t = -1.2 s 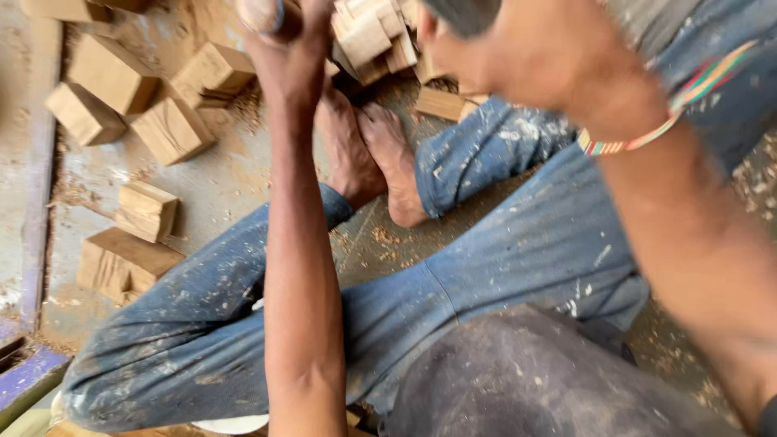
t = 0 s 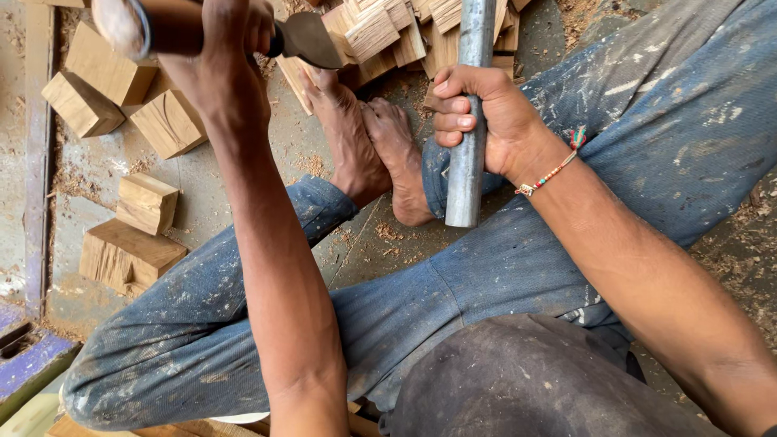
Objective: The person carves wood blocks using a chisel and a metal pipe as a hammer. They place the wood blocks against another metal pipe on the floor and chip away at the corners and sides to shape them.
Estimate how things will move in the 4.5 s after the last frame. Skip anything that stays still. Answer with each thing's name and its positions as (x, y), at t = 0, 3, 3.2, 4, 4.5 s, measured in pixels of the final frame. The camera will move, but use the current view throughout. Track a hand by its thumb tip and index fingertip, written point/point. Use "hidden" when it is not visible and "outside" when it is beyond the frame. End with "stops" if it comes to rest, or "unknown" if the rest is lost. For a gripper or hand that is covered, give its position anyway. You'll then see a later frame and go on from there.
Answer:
wide chisel with wooden handle and blue collar: (265, 38) (284, 20) (291, 14) (301, 30) (307, 25)
grey metal pipe: (471, 103) hidden hidden (517, 96) (498, 90)
left hand: outside/(229, 5) outside outside (336, 1)/(325, 11) outside
right hand: (441, 87)/(448, 84) (493, 62)/(484, 46) unknown

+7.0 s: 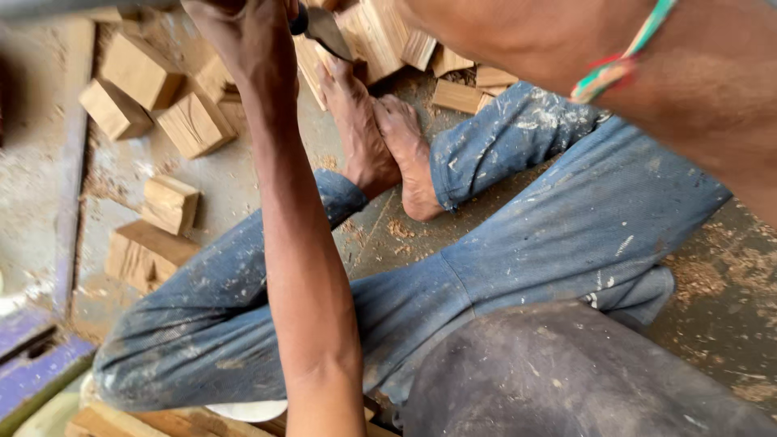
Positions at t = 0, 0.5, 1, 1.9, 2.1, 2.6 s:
wide chisel with wooden handle and blue collar: hidden (294, 19) (306, 28) (323, 41) (332, 41) (262, 28)
grey metal pipe: hidden hidden hidden (469, 103) (501, 101) (485, 96)
right hand: (437, 40)/(436, 34) (429, 51)/(426, 40) (431, 58)/(427, 44) (439, 103)/(439, 94) (471, 67)/(479, 69) (460, 65)/(476, 69)

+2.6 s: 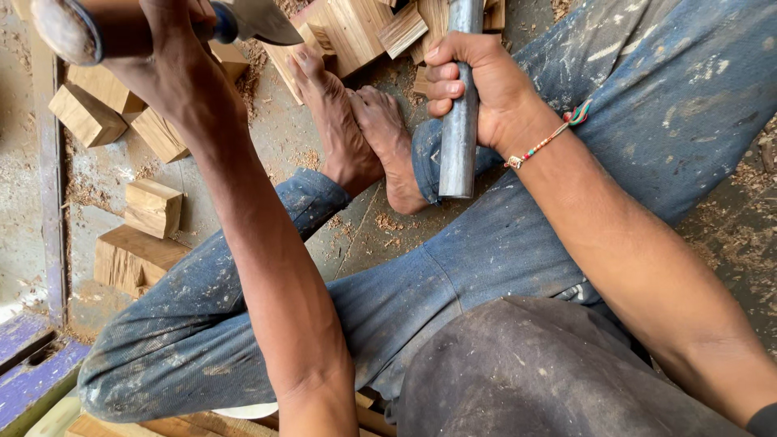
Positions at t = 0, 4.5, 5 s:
wide chisel with wooden handle and blue collar: (218, 21) (277, 24) (287, 32)
grey metal pipe: (461, 83) (430, 51) (501, 67)
left hand: outside outside outside/(288, 7)
right hand: (433, 50)/(449, 54) (396, 81)/(405, 63) (492, 12)/(512, 26)

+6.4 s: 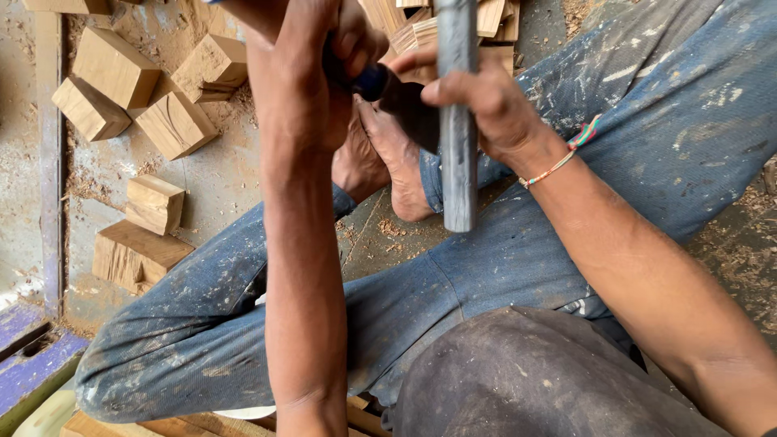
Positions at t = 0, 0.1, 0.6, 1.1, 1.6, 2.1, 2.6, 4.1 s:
wide chisel with wooden handle and blue collar: (368, 80) (367, 72) outside outside outside outside outside outside
grey metal pipe: (458, 97) (446, 90) (485, 56) (501, 22) (500, 25) (498, 26) (497, 31) (482, 48)
small trimmed wood block: hidden hidden (314, 31) (349, 19) (336, 17) (336, 25) (348, 65) (311, 46)
left hand: outside/(322, 39) outside/(325, 11) (315, 39)/(294, 21) (334, 40)/outside (321, 54)/outside (303, 26)/outside (329, 74)/(332, 4) (314, 54)/(299, 24)
right hand: (435, 99)/(406, 72) (428, 107)/(402, 85) (477, 24)/(450, 34) (495, 14)/(468, 27) (495, 10)/(468, 27) (493, 10)/(466, 27) (493, 12)/(466, 31) (478, 21)/(453, 38)

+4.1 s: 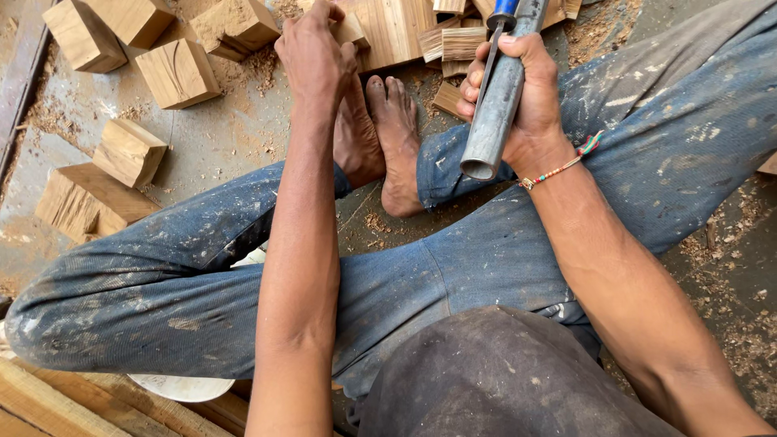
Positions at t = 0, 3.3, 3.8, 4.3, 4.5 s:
wide chisel with wooden handle and blue collar: (504, 10) hidden outside (414, 66) (430, 66)
grey metal pipe: (507, 63) hidden (523, 84) (493, 55) (463, 74)
right hand: (510, 38)/(483, 50) (460, 18)/outside (501, 80)/(498, 73) (468, 78)/(445, 64) (449, 106)/(429, 107)

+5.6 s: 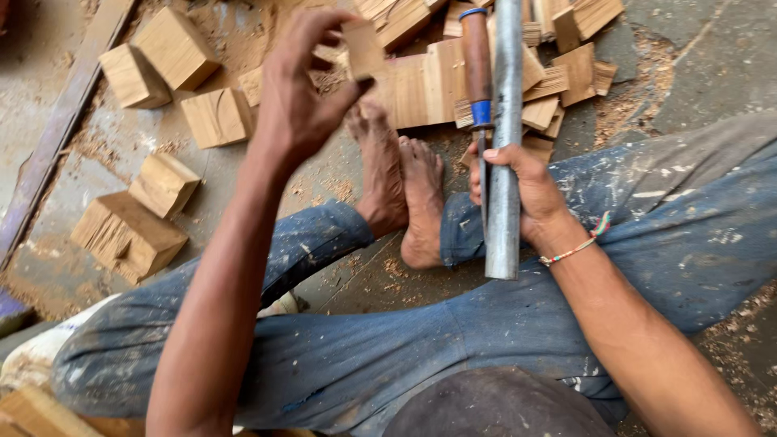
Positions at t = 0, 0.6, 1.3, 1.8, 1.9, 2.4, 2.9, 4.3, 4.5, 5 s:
wide chisel with wooden handle and blue collar: (481, 112) (483, 112) (484, 112) (484, 113) (483, 111) (482, 111) (483, 110) (474, 100) stops
grey metal pipe: (506, 127) (509, 131) (511, 128) (512, 122) (512, 121) (510, 123) (509, 121) (499, 104) (498, 102) (500, 124)
small trimmed wood block: (363, 51) (411, 197) (426, 219) (438, 235) (436, 239) (404, 174) (307, 149) hidden hidden hidden
rough wood block with a cracked side: (253, 85) (253, 85) (253, 85) (253, 85) (253, 85) (253, 85) (253, 85) (253, 85) (253, 72) (276, 74)
left hand: (363, 72)/(355, 16) (384, 231)/(397, 170) (393, 251)/(413, 203) (407, 262)/(431, 188) (410, 268)/(429, 184) (382, 142)/(407, 179) (318, 145)/(297, 132) (278, 100)/(222, 63) (270, 106)/(232, 71) (253, 54)/(278, 95)
right hand: (493, 153)/(472, 149) (497, 150)/(480, 146) (497, 149)/(480, 146) (496, 150)/(480, 146) (495, 151)/(480, 147) (494, 148)/(478, 144) (494, 146)/(481, 144) (474, 127)/(462, 123) (473, 124)/(460, 122) (482, 136)/(467, 132)

